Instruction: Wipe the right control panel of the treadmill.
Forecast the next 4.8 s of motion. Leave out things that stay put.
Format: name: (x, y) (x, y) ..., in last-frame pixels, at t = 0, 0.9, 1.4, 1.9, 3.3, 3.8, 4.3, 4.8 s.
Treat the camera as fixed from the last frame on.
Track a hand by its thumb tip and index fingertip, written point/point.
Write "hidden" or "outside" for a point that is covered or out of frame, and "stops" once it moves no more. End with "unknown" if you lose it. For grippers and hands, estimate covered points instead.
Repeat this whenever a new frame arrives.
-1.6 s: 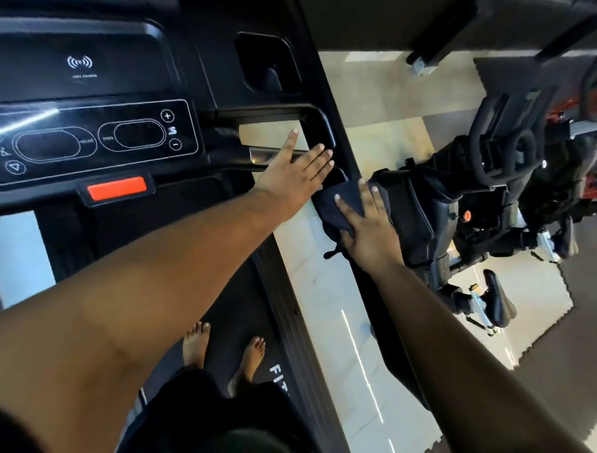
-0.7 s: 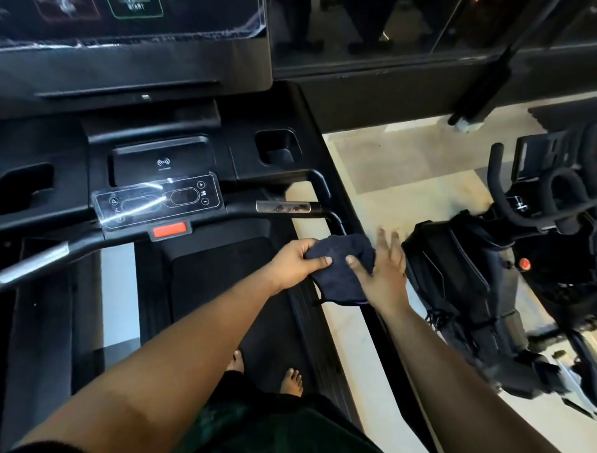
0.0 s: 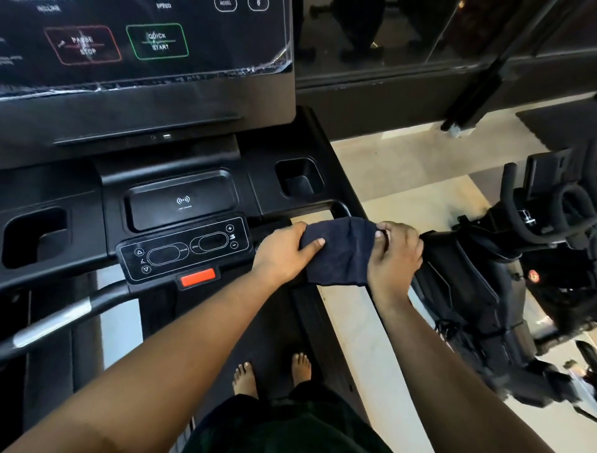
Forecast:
dark navy cloth with purple lining: (340, 250) (305, 245) (317, 245) (325, 243) (286, 189) (277, 165) (298, 168) (296, 173)
left hand: (321, 240)/(307, 242) (279, 269)/(259, 211) (277, 269)/(261, 212) (279, 268)/(262, 213) (271, 171)/(258, 160) (269, 195)/(241, 164) (280, 203)/(255, 165) (287, 215)/(257, 167)
right hand: (380, 234)/(383, 228) (279, 271)/(287, 237) (301, 273)/(304, 238) (308, 267)/(318, 240) (288, 189)/(309, 161) (277, 167)/(272, 145) (289, 190)/(287, 182) (288, 191)/(283, 181)

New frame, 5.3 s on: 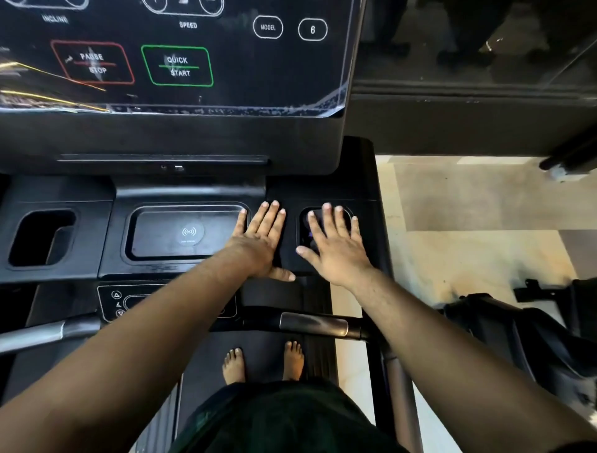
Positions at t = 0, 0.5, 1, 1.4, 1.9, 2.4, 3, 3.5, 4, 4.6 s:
dark navy cloth with purple lining: (325, 234) (321, 234) (352, 243) (351, 242) (352, 252) (366, 213) (339, 229) (306, 275) (137, 359) (25, 379)
left hand: (297, 277)/(279, 209) (296, 277)/(279, 209) (297, 277)/(290, 210) (304, 282)/(292, 211) (301, 283)/(292, 212) (299, 282)/(292, 211) (301, 282)/(292, 214) (307, 257)/(295, 234) (111, 355)/(114, 302) outside
right hand: (299, 246)/(312, 213) (294, 253)/(311, 230) (337, 258)/(351, 220) (326, 265)/(337, 230) (312, 266)/(332, 249) (337, 233)/(329, 211) (304, 231)/(304, 203) (287, 268)/(305, 227) (159, 321)/(166, 307) (29, 369)/(34, 320)

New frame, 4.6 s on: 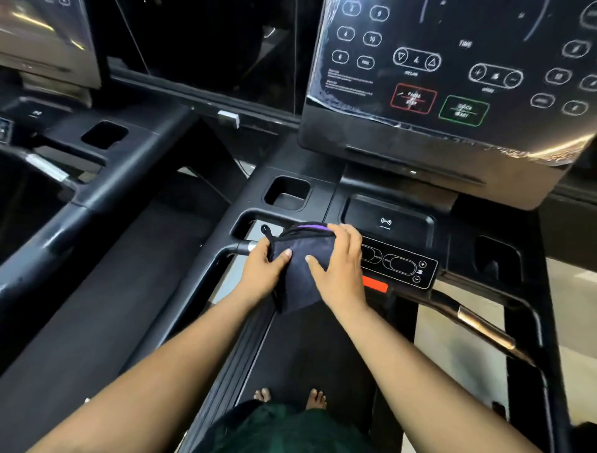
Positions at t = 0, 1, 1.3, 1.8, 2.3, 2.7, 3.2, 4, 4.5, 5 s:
dark navy cloth with purple lining: (302, 264) (255, 258) (259, 251) (273, 260) (278, 257) (286, 204) (300, 190) (261, 196) (286, 208) (284, 205)
left hand: (291, 251)/(289, 242) (241, 271)/(231, 233) (242, 272)/(231, 230) (243, 270)/(232, 231) (235, 255)/(237, 232) (282, 196)/(286, 191) (263, 203)/(251, 189) (233, 198)/(225, 189) (255, 209)/(246, 192) (258, 210)/(248, 193)
right hand: (310, 258)/(329, 228) (236, 260)/(255, 242) (248, 269)/(263, 241) (251, 262)/(278, 247) (276, 266)/(273, 241) (291, 209)/(289, 182) (283, 180)/(303, 162) (233, 200)/(239, 180) (273, 201)/(290, 189) (260, 213)/(284, 210)

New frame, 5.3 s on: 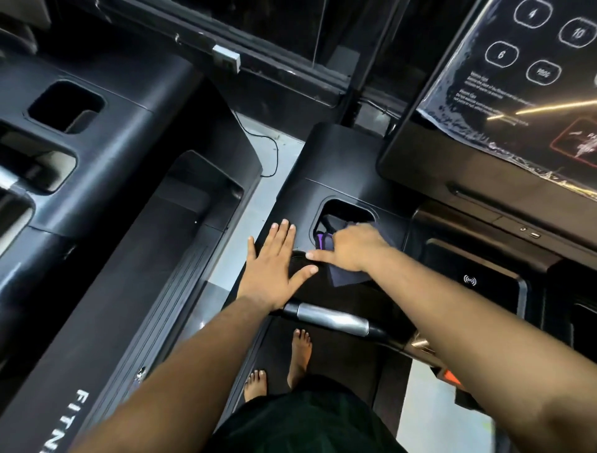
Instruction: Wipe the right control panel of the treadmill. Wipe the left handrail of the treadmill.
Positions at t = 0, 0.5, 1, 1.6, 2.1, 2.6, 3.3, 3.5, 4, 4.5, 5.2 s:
dark navy cloth with purple lining: (343, 250) (355, 256) (367, 221) (352, 226) (348, 254) (287, 260) (258, 297) (277, 291) (312, 306) (321, 330) (238, 382)
left hand: (313, 264)/(291, 225) (317, 267)/(292, 224) (316, 266)/(292, 224) (316, 265)/(291, 223) (315, 266)/(290, 223) (280, 295)/(256, 255) (240, 358)/(204, 310) (241, 373)/(207, 320) (250, 391)/(221, 328) (237, 429)/(212, 366) (211, 428)/(206, 375)
right hand: (307, 254)/(340, 248) (340, 280)/(344, 247) (339, 231)/(337, 205) (326, 235)/(332, 227) (334, 267)/(341, 240) (291, 288)/(282, 266) (229, 314)/(225, 283) (262, 305)/(260, 268) (272, 325)/(296, 281) (299, 335)/(306, 299) (223, 389)/(242, 351)

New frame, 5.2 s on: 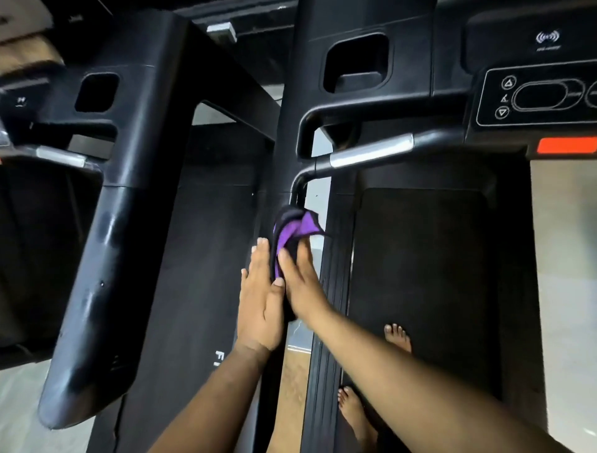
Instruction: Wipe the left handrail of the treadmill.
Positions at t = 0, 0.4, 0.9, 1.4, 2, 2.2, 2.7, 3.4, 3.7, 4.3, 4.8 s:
dark navy cloth with purple lining: (295, 245) (297, 255) (285, 217) (302, 223) (292, 291) (295, 239) (289, 326) (276, 301) (269, 350) (288, 346) (258, 392)
left hand: (276, 275)/(262, 242) (280, 278)/(267, 241) (279, 272)/(267, 244) (278, 275)/(260, 244) (261, 293)/(250, 259) (263, 353)/(251, 310) (265, 373)/(248, 323) (233, 385)/(223, 340) (253, 399)/(244, 353) (251, 409)/(242, 352) (214, 439)/(213, 380)
right hand: (279, 247)/(292, 221) (282, 257)/(294, 230) (264, 236)/(277, 199) (294, 218)/(307, 198) (277, 302)/(291, 266) (286, 236)/(307, 212) (276, 344)/(289, 307) (242, 326)/(242, 291) (248, 374)/(263, 326) (275, 361)/(289, 327) (233, 431)/(238, 386)

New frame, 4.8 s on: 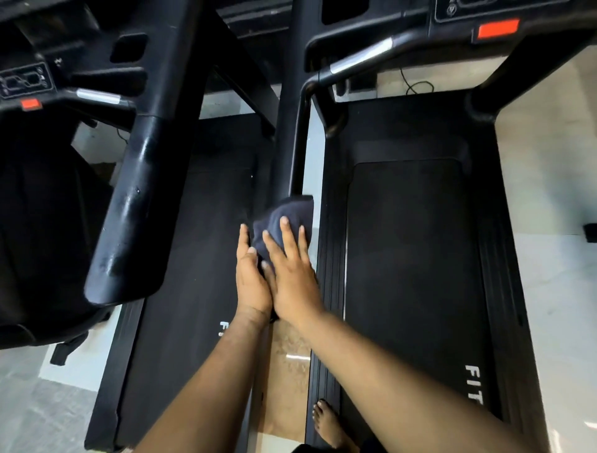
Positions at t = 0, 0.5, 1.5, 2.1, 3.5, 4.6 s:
dark navy cloth with purple lining: (283, 232) (285, 236) (216, 393) (227, 320) (257, 265) (260, 260)
left hand: (253, 247)/(246, 224) (266, 242)/(272, 220) (197, 380)/(207, 361) (212, 298)/(214, 292) (253, 209)/(267, 189) (253, 195)/(269, 175)
right hand: (264, 260)/(266, 230) (272, 244)/(281, 210) (223, 403)/(256, 382) (218, 312)/(234, 301) (245, 278)/(253, 248) (251, 268)/(255, 230)

